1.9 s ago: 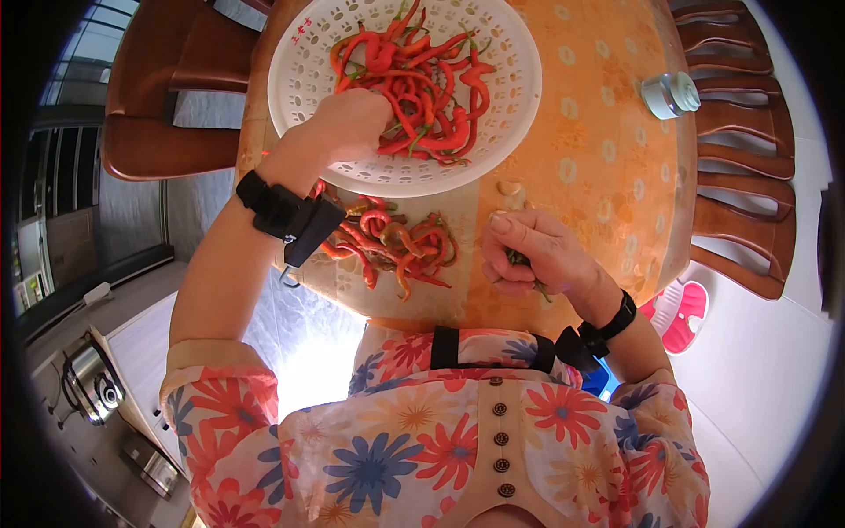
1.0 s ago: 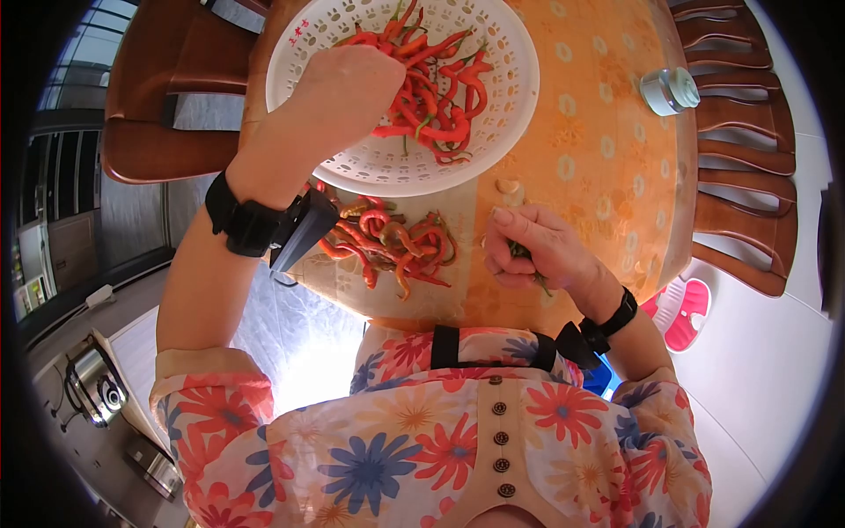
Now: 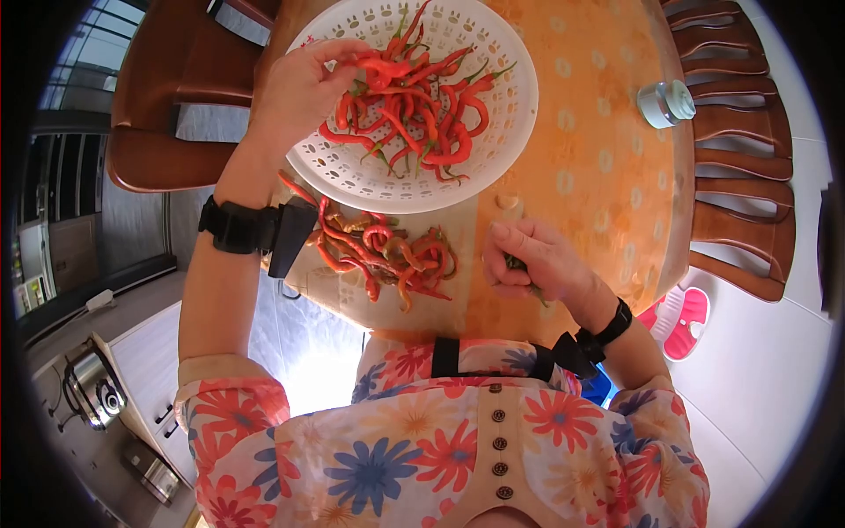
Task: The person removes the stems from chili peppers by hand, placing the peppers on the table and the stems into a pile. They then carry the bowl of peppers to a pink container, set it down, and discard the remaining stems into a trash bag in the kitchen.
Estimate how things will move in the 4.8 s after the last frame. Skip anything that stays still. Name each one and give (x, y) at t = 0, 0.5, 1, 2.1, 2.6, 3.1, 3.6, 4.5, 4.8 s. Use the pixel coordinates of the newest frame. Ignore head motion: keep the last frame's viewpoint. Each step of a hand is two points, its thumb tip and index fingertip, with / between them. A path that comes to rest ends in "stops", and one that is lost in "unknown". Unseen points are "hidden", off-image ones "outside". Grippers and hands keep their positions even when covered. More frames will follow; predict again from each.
left hand: (348, 73)/(361, 56) (363, 95)/(364, 67) (388, 93)/(398, 61) (393, 90)/(409, 57) (397, 76)/(401, 59) (353, 54)/(366, 32) (398, 88)/(408, 83) (406, 77)/(406, 66) outside

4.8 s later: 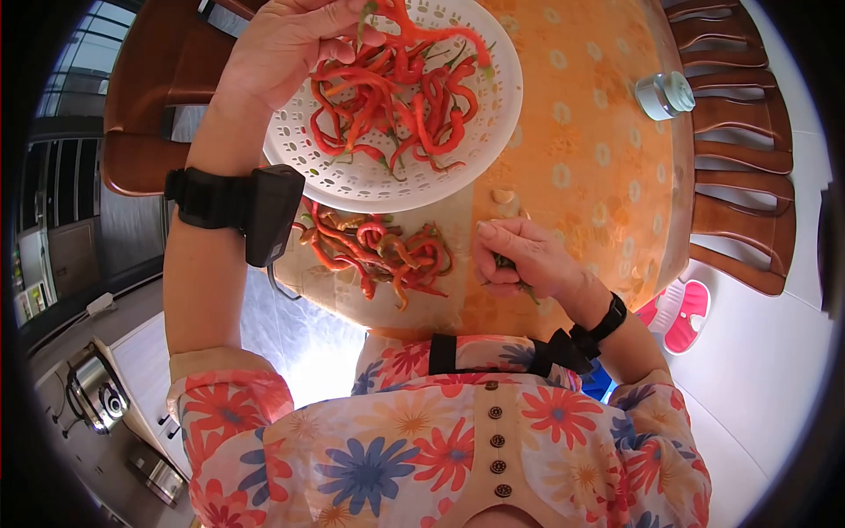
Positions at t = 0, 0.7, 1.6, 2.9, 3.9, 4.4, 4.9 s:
bunch of green chili stems: (504, 261) hidden (510, 248) (483, 296) (488, 290) (509, 273) (533, 253)
red chili pepper: hidden hidden (432, 114) hidden hidden (455, 272) (402, 267)
left hand: outside (315, 54)/(335, 40) (408, 121)/(410, 108) (439, 308)/(445, 298) (452, 302)/(454, 295) (451, 271)/(447, 266) (407, 271)/(410, 259)

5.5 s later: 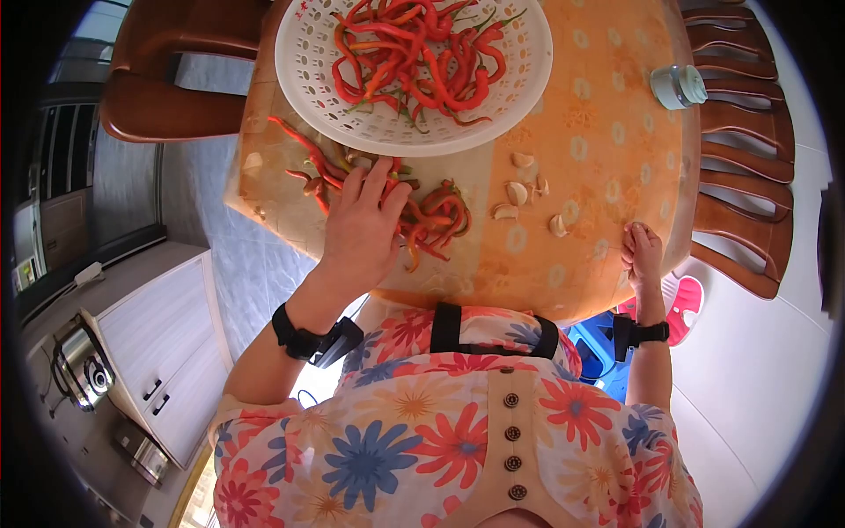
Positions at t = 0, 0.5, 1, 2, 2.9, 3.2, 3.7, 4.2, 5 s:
tangled bunch of red chili peppers: (416, 58) (416, 58) (416, 58) (416, 58) (416, 58) (420, 50) (423, 39) (432, 48) (417, 43)
left hand: (385, 232)/(407, 187) (386, 208)/(398, 190) (364, 218)/(378, 198) (343, 69)/(351, 56) (337, 61)/(339, 59) (363, 37)/(366, 32) outside (383, 34)/(411, 23) (400, 69)/(395, 53)

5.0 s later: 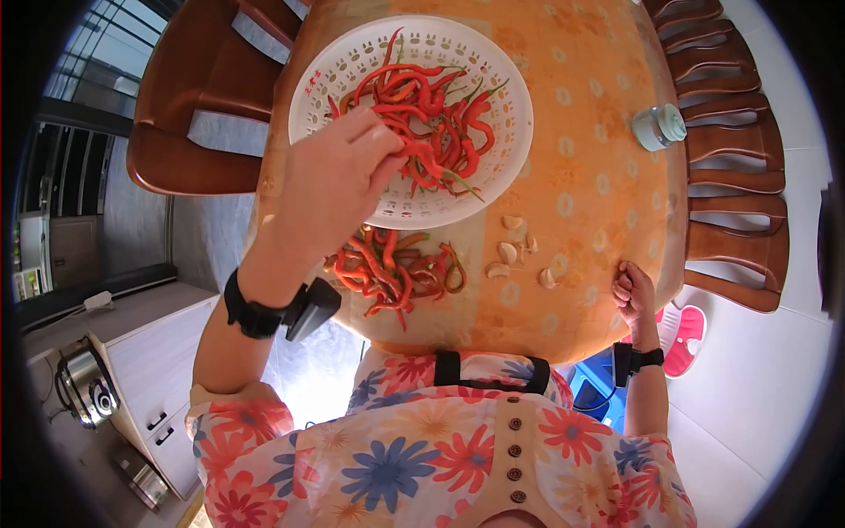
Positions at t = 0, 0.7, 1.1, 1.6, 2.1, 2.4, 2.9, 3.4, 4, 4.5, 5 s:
bunch of green chili stems: hidden (493, 291) (482, 297) (473, 305) (471, 295) (498, 271) (507, 282) (518, 250) (488, 287) (492, 327) (628, 226)
crooked red chili pepper: (420, 153) (438, 292) (443, 292) (444, 309) hidden hidden hidden hidden hidden hidden hidden
curved red-orange chili pepper: hidden hidden hidden hidden hidden hidden (425, 177) (385, 123) (428, 280) (418, 309) hidden
left hand: (398, 159)/(393, 147) (411, 299)/(415, 290) (420, 300)/(424, 288) (433, 321)/(434, 310) (442, 314)/(433, 313) (438, 267)/(438, 247) (416, 181)/(420, 167) (364, 146)/(381, 147) (428, 288)/(436, 260) (445, 320)/(451, 315) (412, 254)/(424, 230)
right hand: (631, 261)/(624, 269) (472, 298)/(470, 318) (462, 310)/(459, 321) (457, 320)/(454, 316) (456, 305)/(457, 302) (478, 280)/(485, 294) (482, 287)/(492, 306) (490, 245)/(481, 271) (460, 291)/(455, 296) (462, 343)/(463, 337) (609, 215)/(607, 234)

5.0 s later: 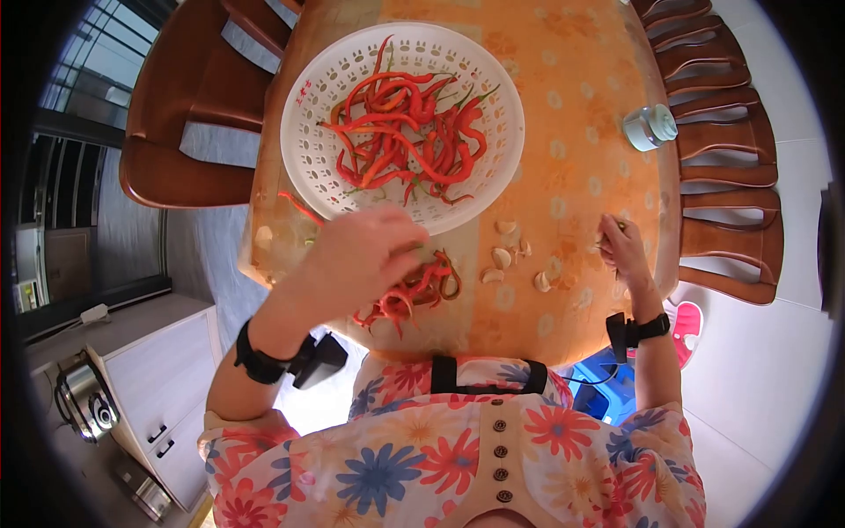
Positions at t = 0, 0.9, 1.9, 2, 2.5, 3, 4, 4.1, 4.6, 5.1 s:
tangled bunch of red chili peppers: (404, 132) (414, 115) (419, 131) (420, 131) (436, 123) (432, 131) (442, 134) (443, 135) (439, 134) (442, 143)
left hand: (407, 263)/(418, 239) (353, 86)/(373, 52) (362, 131)/(351, 118) (368, 134)/(358, 124) (401, 121)/(403, 104) (387, 86)/(395, 52) (437, 119)/(424, 117) (433, 116)/(422, 118) (421, 107)/(423, 106) (461, 110)/(447, 102)
right hand: (602, 217)/(600, 236) (621, 223)/(620, 237) (624, 223)/(621, 238) unknown

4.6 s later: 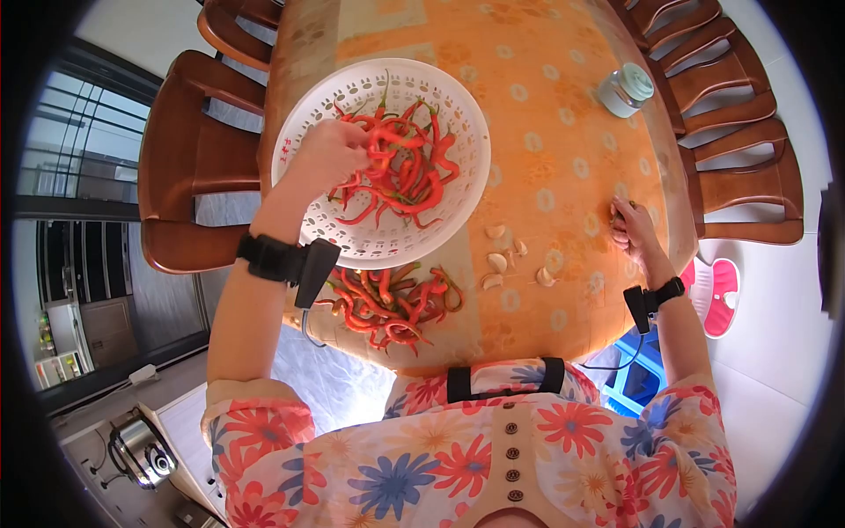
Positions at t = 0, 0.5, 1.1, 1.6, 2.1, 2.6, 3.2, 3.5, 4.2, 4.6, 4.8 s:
bunch of green chili stems: (630, 206) (630, 205) (630, 204) (529, 244) (453, 310) (460, 339) (556, 239) (611, 211) stops
long brownish-red chili pepper: hidden hidden (392, 112) (378, 235) (408, 311) (418, 348) hidden hidden hidden hidden hidden
left hand: (372, 146)/(377, 144) (421, 133)/(409, 128) (357, 111)/(363, 118) (322, 237)/(337, 237) (373, 311)/(371, 288) (414, 355)/(421, 340) (382, 288)/(389, 269) (379, 210)/(390, 193) (406, 206)/(404, 200) (393, 186)/(392, 181) (369, 187)/(377, 178)

